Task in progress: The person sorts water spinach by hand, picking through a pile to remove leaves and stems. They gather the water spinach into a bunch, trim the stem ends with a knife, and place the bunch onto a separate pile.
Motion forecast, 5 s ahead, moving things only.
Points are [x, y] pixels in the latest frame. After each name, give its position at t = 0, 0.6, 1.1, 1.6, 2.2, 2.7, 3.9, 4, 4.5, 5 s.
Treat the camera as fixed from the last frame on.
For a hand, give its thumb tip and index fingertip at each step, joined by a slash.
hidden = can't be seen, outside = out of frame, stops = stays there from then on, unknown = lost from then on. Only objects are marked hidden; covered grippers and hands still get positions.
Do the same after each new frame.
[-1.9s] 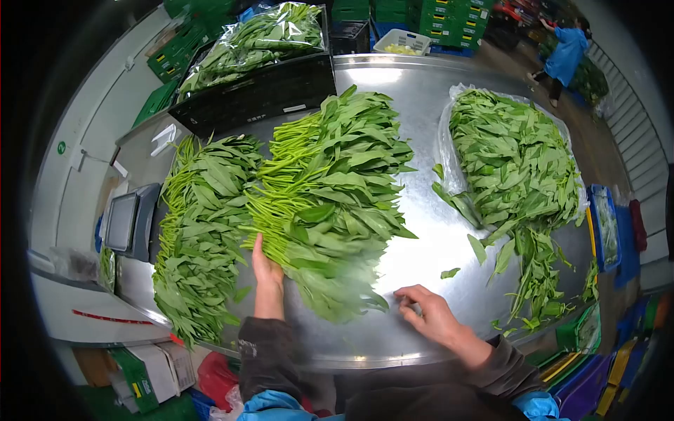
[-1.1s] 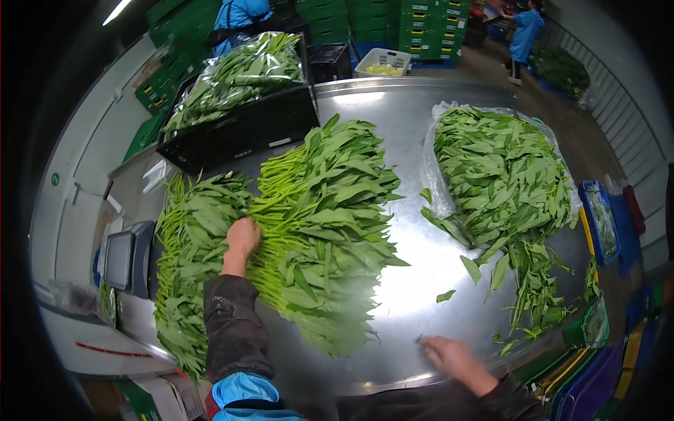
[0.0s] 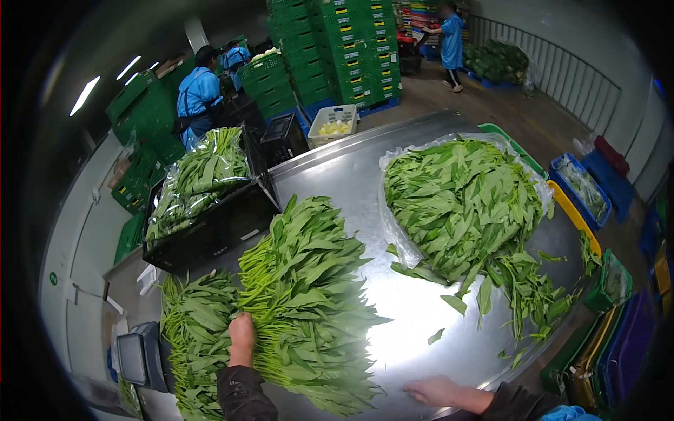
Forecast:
wooden-handled knife: hidden hidden hidden hidden hidden [561, 276] [582, 228] hidden hidden hidden
pile of loose leaf scraps: [527, 289] [527, 289] [527, 289] [527, 289] [527, 289] [511, 285] [555, 241] [549, 247] stops
single water spinach leaf with stem: hidden [233, 324] [397, 363] [435, 369] hidden hidden hidden hidden hidden hidden
left hand: [247, 324]/[247, 321] [229, 327]/[230, 324] [415, 342]/[419, 340] [419, 356]/[413, 338] [416, 284]/[403, 270] [513, 312]/[514, 295] [528, 326]/[514, 313] [549, 314]/[544, 294] [551, 225]/[549, 202] [510, 154]/[502, 138]
right hand: [414, 396]/[406, 389] [420, 397]/[411, 392] [480, 375]/[472, 368] [555, 299]/[554, 296] [537, 309]/[538, 299] [563, 284]/[556, 283] [581, 228]/[575, 233] [571, 240]/[567, 242] [573, 244]/[572, 231] [537, 170]/[532, 157]

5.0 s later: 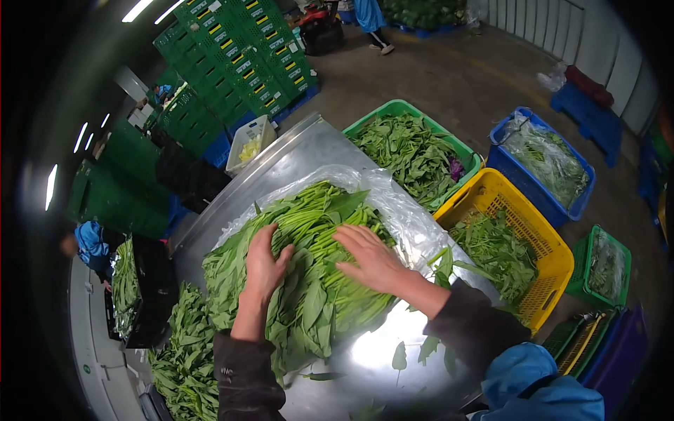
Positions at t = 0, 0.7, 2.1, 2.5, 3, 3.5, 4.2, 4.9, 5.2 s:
wooden-handled knife: hidden hidden hidden hidden [449, 341] [439, 357] [427, 375] [335, 390] [385, 413]
bunch of water spinach: hidden [281, 224] [261, 209] [274, 214] [171, 280] [262, 418] outside stops
left hand: [287, 247]/[271, 223] [316, 232]/[300, 197] [272, 209]/[266, 182] [288, 219]/[277, 191] [169, 283]/[144, 266] [278, 420]/[260, 403] [325, 419]/[289, 394] [330, 405]/[305, 393] [328, 403]/[304, 393]
right hand: [340, 265]/[338, 234] [336, 265]/[339, 237] [329, 218]/[333, 199] [303, 194]/[299, 185] [399, 281]/[393, 275] [451, 358]/[448, 353] [428, 385]/[426, 385] [333, 407]/[341, 400] outside/[387, 420]

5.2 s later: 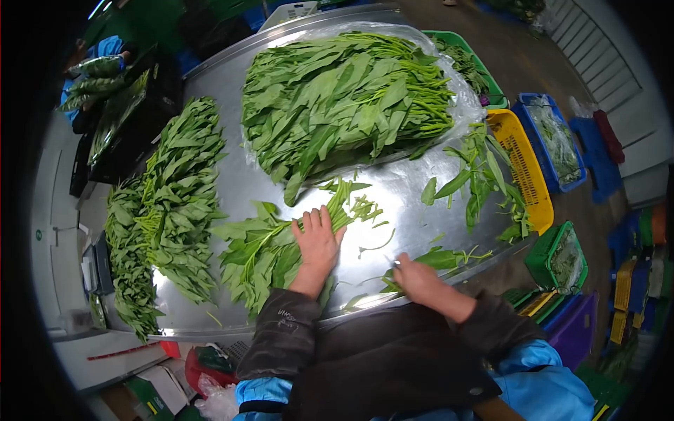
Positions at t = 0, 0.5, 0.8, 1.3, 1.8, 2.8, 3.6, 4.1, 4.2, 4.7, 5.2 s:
wooden-handled knife: [394, 263] [427, 210] stops
bunch of water spinach: [286, 247] [286, 257] [282, 256] [286, 244] [292, 247] [281, 252] [291, 262] [293, 261] [293, 263] [292, 263] [304, 269]
left hand: [342, 229]/[322, 207] [252, 222]/[240, 203] [242, 217]/[239, 210] [290, 299]/[255, 252] [271, 275]/[246, 243] [232, 284]/[249, 258] [230, 291]/[261, 270] [223, 291]/[249, 278] [225, 293]/[249, 280] [229, 292]/[248, 279] [228, 296]/[235, 279]
right hand: [396, 271]/[403, 266] [400, 248]/[399, 234] [328, 275]/[333, 277] [284, 263]/[281, 264] [360, 281]/[355, 280] [368, 234]/[362, 221] [332, 225]/[330, 219] [338, 226]/[343, 204] [369, 205]/[363, 198] [368, 200]/[353, 194] [369, 190]/[321, 226]

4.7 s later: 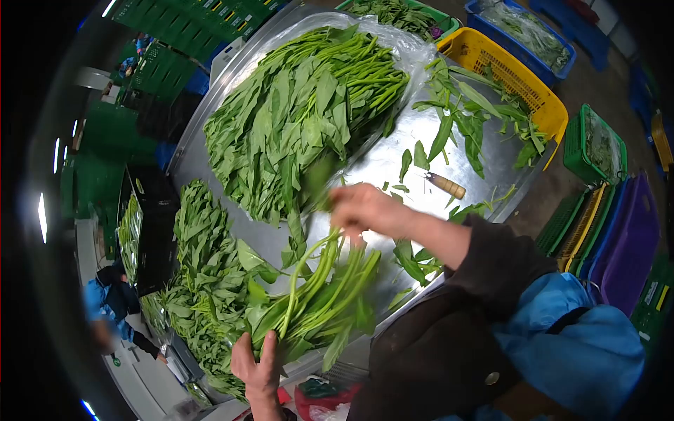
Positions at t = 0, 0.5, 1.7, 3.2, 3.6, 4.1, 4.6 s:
left hand: [267, 344]/[270, 331] [271, 345]/[262, 334] [279, 350]/[251, 337] [284, 342]/[260, 327] [286, 341]/[262, 327] [289, 342]/[267, 328] [284, 341]/[253, 327]
right hand: [335, 219]/[323, 219] [336, 206]/[313, 259] [335, 212]/[323, 180] [386, 182]/[380, 171] [344, 214]/[336, 220] [338, 211]/[338, 219] [365, 171]/[362, 198]

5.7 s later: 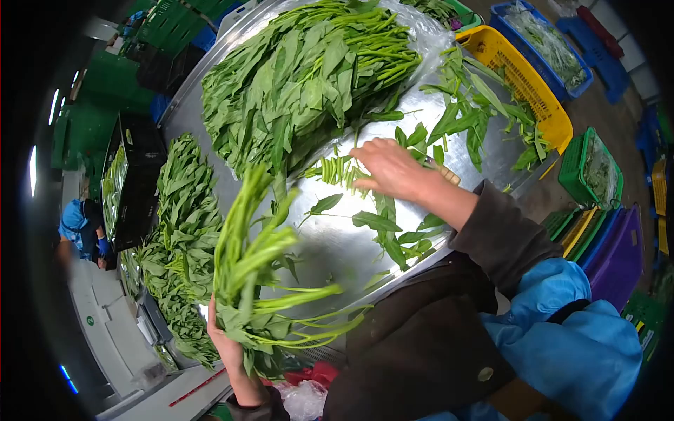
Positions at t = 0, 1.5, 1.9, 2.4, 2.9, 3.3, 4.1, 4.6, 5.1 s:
bunch of water spinach: [258, 286] [254, 292] [281, 276] [290, 267] [279, 266] [278, 271] [267, 272] [254, 282] [262, 280]
left hand: [236, 315]/[218, 293] [246, 326]/[233, 305] [264, 308]/[230, 284] [269, 297]/[237, 271] [264, 296]/[232, 272] [261, 299]/[231, 275] [247, 303]/[225, 283] [244, 307]/[220, 291] [257, 314]/[232, 295]
right hand: [353, 172]/[359, 159] [316, 260]/[310, 247] [313, 231]/[319, 239] [383, 196]/[390, 196] [351, 216]/[348, 213] [373, 188]/[363, 204] [356, 219]/[345, 222] [379, 231]/[377, 214] [329, 282]/[334, 290]

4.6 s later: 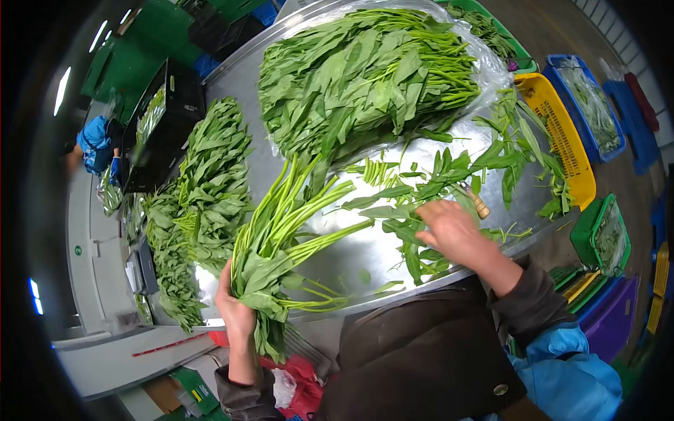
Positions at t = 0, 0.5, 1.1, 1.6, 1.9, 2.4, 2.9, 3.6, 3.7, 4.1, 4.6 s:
bunch of water spinach: [274, 258] [286, 257] [278, 275] [279, 280] [287, 279] [271, 288] [273, 269] [277, 267] [279, 265] [284, 269] [284, 273]
left hand: [257, 279]/[235, 257] [270, 290]/[248, 265] [263, 304]/[239, 280] [262, 306]/[239, 282] [265, 305]/[242, 281] [261, 306]/[241, 280] [271, 307]/[248, 275] [275, 310]/[252, 281] [277, 311]/[252, 281] [277, 312]/[253, 283] [279, 317]/[256, 287]
right hand: [412, 239]/[412, 224] [354, 275]/[354, 285] [362, 309]/[365, 314] [357, 308]/[354, 311] [362, 297]/[353, 297] [375, 298]/[351, 299] [357, 266]/[345, 255] [366, 251]/[346, 246] [367, 245]/[347, 251] [374, 235]/[362, 251] [377, 238]/[368, 255]

